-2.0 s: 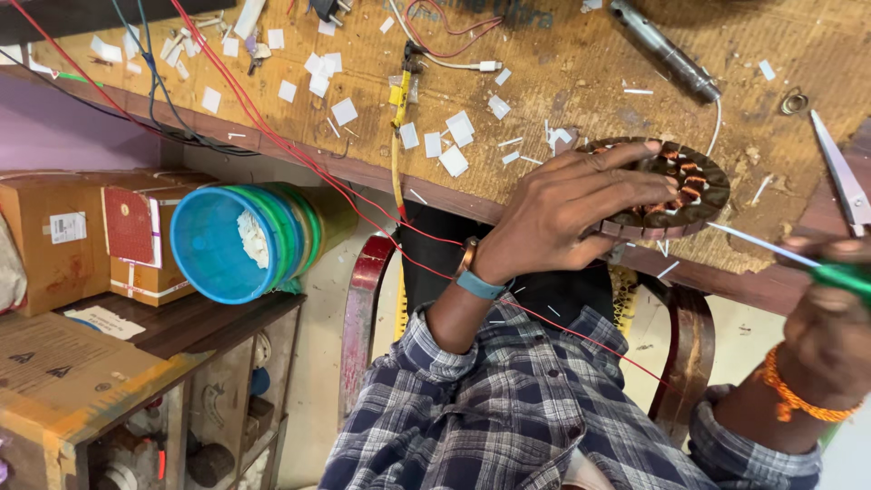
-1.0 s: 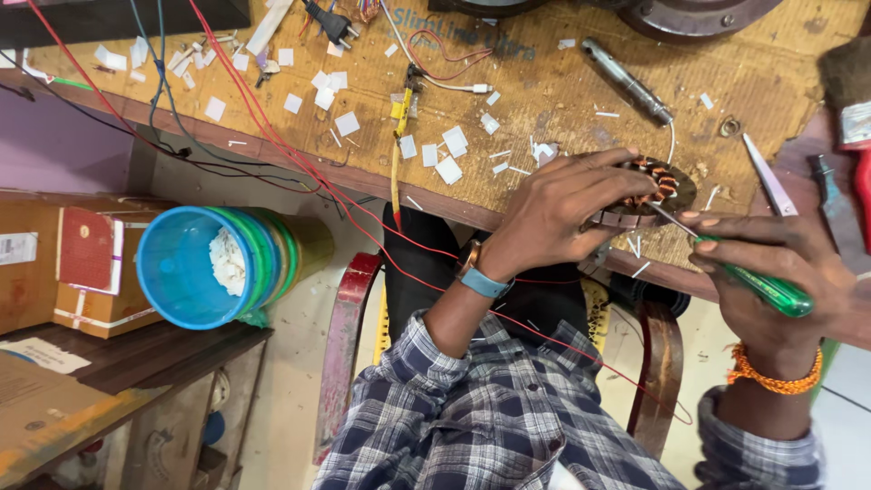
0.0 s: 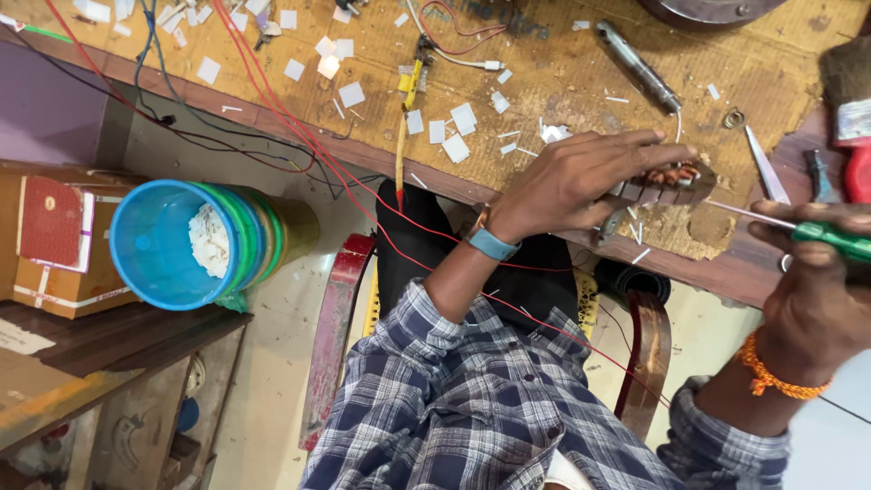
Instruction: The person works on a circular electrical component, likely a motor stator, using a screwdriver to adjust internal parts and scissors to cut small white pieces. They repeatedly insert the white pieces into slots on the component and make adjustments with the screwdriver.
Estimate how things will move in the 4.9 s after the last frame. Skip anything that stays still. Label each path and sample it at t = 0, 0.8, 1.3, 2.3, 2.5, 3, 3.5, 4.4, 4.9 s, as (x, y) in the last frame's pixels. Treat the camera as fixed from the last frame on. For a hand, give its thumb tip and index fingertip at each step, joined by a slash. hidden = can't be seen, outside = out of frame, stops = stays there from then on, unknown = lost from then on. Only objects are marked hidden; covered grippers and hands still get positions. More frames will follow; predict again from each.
round motor stator with copper windings and shaft: (656, 181) (675, 153) (663, 148) (654, 173) (662, 174) (658, 182) (643, 177) (709, 173) (709, 173)
green-handled screwdriver: (803, 230) (779, 224) (797, 250) (832, 98) (848, 70) stops
small white insulation paper piece: (437, 131) (437, 131) (437, 131) (437, 131) (437, 131) (437, 131) (437, 131) (496, 226) (526, 274)
left hand: (620, 187)/(685, 147) (649, 174)/(691, 124) (651, 162)/(682, 115) (622, 176)/(666, 137) (611, 182)/(672, 137) (625, 189)/(661, 135) (620, 199)/(640, 136) (437, 152)/(422, 137) (519, 277)/(514, 258)
right hand: (796, 225)/(822, 215) (725, 195)/(756, 193) (745, 185)/(777, 172) (817, 89)/(839, 65) (816, 91)/(835, 64) (668, 189)/(673, 134) (653, 172)/(661, 137) (651, 230)/(644, 202) (542, 277)/(538, 264)

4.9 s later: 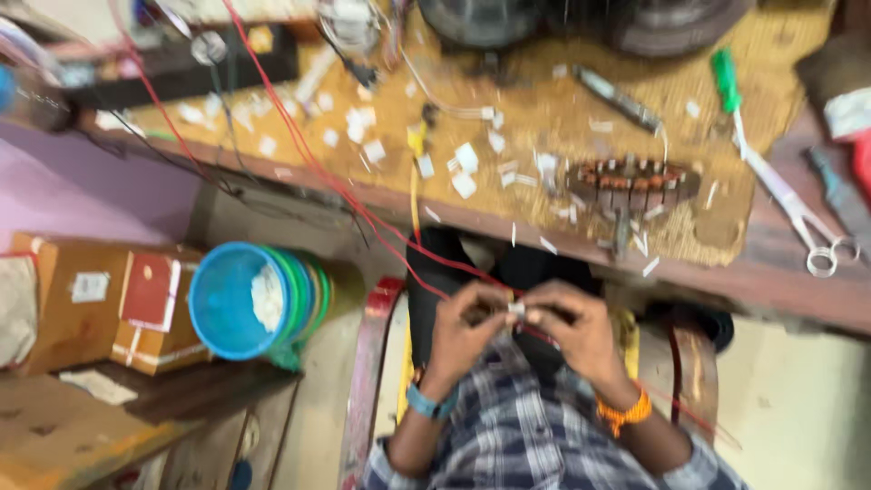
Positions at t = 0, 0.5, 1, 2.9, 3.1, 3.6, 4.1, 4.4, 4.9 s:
steel scissors: (791, 207) (791, 207) (791, 207) hidden (689, 346) (606, 358) (608, 351) stops
small white insulation paper piece: (516, 312) (530, 321) (534, 319) (559, 298) (581, 302) (586, 305) (587, 304) (584, 302) (580, 302)
left hand: (511, 316)/(505, 299) (525, 314)/(521, 310) (528, 317)/(526, 307) (553, 291)/(560, 286) (571, 297)/(578, 289) stops
right hand: (531, 314)/(527, 303) (540, 322)/(534, 309) (536, 321)/(537, 321) unknown

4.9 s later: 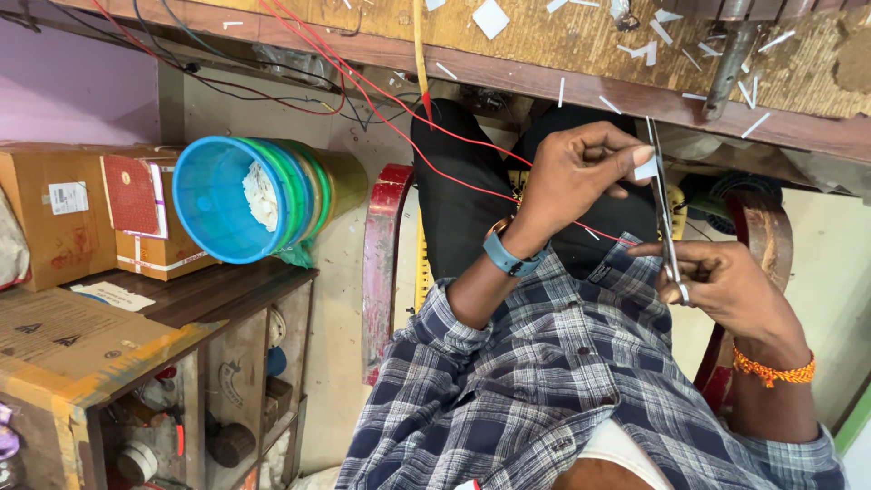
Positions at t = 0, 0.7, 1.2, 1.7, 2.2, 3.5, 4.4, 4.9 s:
steel scissors: (664, 218) (835, 164) (780, 193) (759, 197) (776, 189) (789, 228) (692, 196) (721, 214)
small white insulation paper piece: (645, 163) (632, 187) (652, 224) hidden hidden (621, 220) (624, 210) (691, 197)
left hand: (640, 153)/(646, 151) (639, 191)/(654, 160) (653, 221)/(664, 212) (648, 226)/(662, 217) (647, 208)/(656, 203) (623, 225)/(619, 199) (617, 208)/(621, 196) (679, 192)/(689, 169)
right hand: (654, 300)/(639, 256) (700, 218)/(711, 168) (672, 225)/(681, 197) (654, 221)/(663, 197) (689, 216)/(693, 186) (670, 238)/(665, 211) (652, 214)/(637, 185) (661, 229)/(648, 199)

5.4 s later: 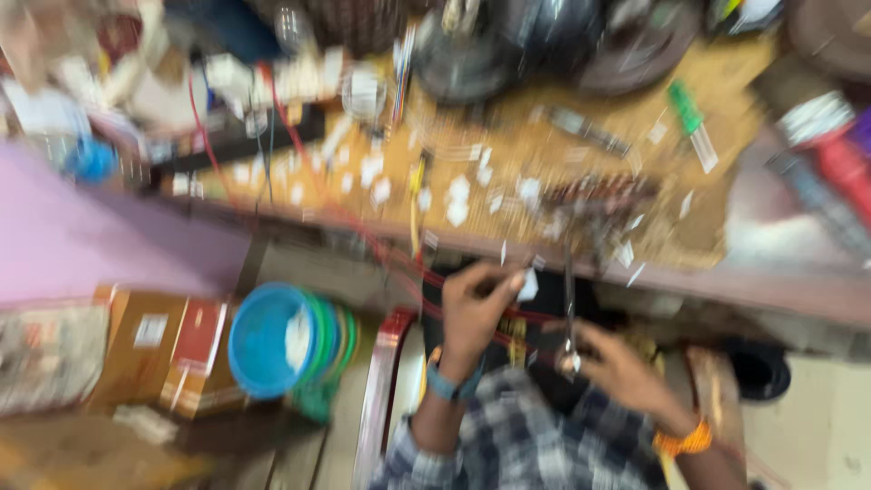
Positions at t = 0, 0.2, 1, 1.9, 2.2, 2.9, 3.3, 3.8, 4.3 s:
steel scissors: (569, 324) (565, 328) (557, 336) (565, 344) (553, 341) (555, 336) (588, 303) (557, 325) (558, 334)
left hand: (521, 278)/(522, 270) (519, 276)/(521, 268) (525, 286)/(526, 281) (523, 293)/(525, 294) (518, 291)/(521, 289) (510, 287)/(517, 282) (507, 284)/(513, 276) (518, 294)/(524, 287) (518, 292)/(524, 284)
right hand: (564, 367)/(552, 332) (563, 396)/(538, 351) (566, 409)/(544, 366) (570, 417)/(552, 379) (563, 407)/(543, 373) (567, 398)/(555, 378) (568, 365)/(562, 334) (562, 400)/(546, 358) (570, 402)/(552, 366)

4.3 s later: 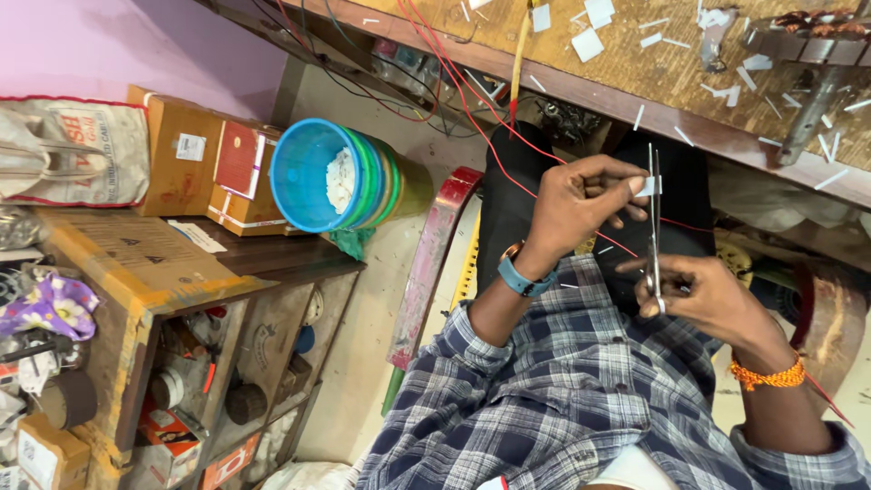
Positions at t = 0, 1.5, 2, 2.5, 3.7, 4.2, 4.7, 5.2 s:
steel scissors: (655, 242) hidden hidden hidden outside stops
small white insulation paper piece: (649, 186) (625, 187) (667, 234) (691, 227) (697, 218) (699, 204) hidden hidden
left hand: (632, 184)/(641, 175) (613, 187)/(623, 169) (650, 233)/(653, 227) (670, 243)/(679, 226) (689, 219)/(691, 219) (691, 214)/(692, 202) (700, 243)/(694, 234) (703, 242)/(711, 232)
right hand: (640, 314)/(626, 273) (699, 301)/(700, 272) (702, 250)/(701, 234) (699, 232)/(707, 231) (708, 236)/(720, 222) (714, 205)/(715, 199) (713, 246)/(728, 224) (726, 235)/(742, 223)

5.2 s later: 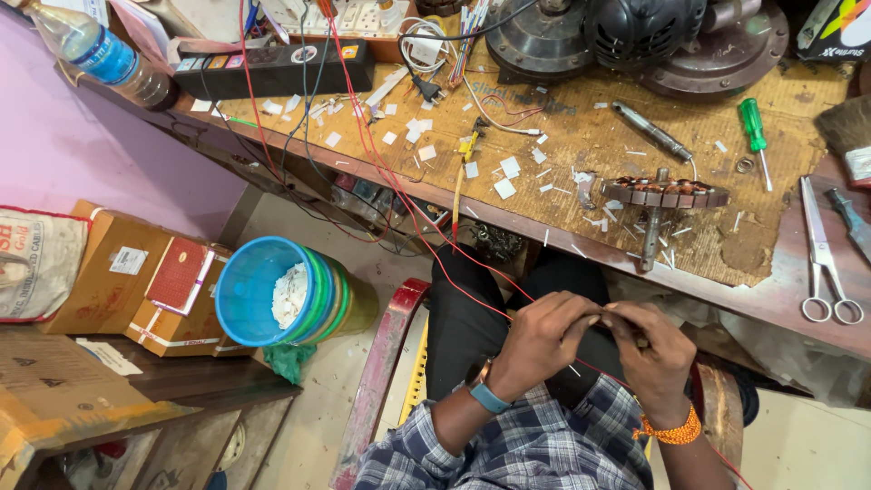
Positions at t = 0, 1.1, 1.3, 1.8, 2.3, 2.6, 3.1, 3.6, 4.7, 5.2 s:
round motor stator with copper windings and shaft: (664, 193) (664, 193) (664, 193) (664, 193) (664, 193) (656, 205) (664, 196) (661, 201) (683, 207) (692, 201)
small white insulation paper piece: hidden (592, 317) (589, 313) (594, 330) (609, 321) (697, 264) (696, 194) (678, 189) (672, 173) (666, 178)
left hand: (591, 319)/(594, 310) (577, 321)/(577, 316) (574, 320)/(575, 312) (586, 342)/(589, 316) (609, 318)/(610, 305) (640, 242)/(676, 205) (658, 209)/(669, 127) (665, 198)/(666, 165) (671, 195)/(654, 171) (665, 198)/(659, 172)
right hand: (608, 315)/(615, 304) (601, 323)/(601, 310) (596, 317)/(597, 310) (601, 331)/(603, 327) (623, 320)/(621, 316) (703, 267)/(714, 267) (712, 198)/(717, 197) (697, 191)/(697, 187) (681, 180)/(677, 172) (683, 179)/(671, 175)

